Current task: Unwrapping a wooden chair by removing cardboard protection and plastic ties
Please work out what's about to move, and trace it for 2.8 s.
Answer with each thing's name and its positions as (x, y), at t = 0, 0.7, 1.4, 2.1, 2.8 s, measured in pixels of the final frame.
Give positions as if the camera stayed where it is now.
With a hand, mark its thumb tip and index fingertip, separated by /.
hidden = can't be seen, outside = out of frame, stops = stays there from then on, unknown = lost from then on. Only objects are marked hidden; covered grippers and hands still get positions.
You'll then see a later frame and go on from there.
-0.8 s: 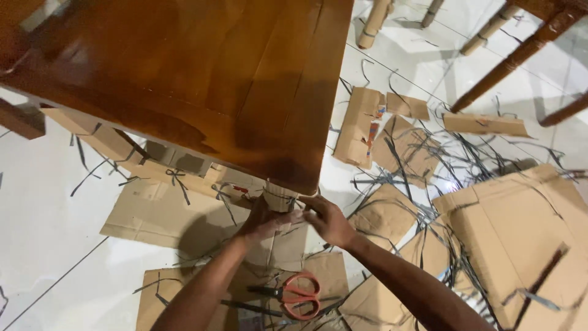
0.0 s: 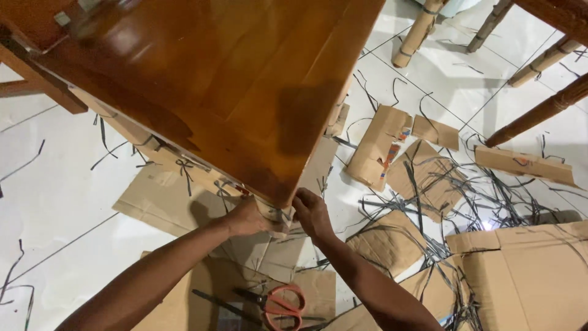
black plastic tie: (283, 214) (273, 207) (267, 241) (265, 238) (265, 235)
left hand: (283, 232)/(289, 195) (244, 216)/(245, 218) (273, 239)/(268, 248) (271, 256)/(274, 252) (267, 245)/(269, 239)
right hand: (291, 196)/(288, 197) (299, 207)/(300, 209) (267, 252)/(264, 252) (260, 236)/(264, 231) (268, 240)/(266, 243)

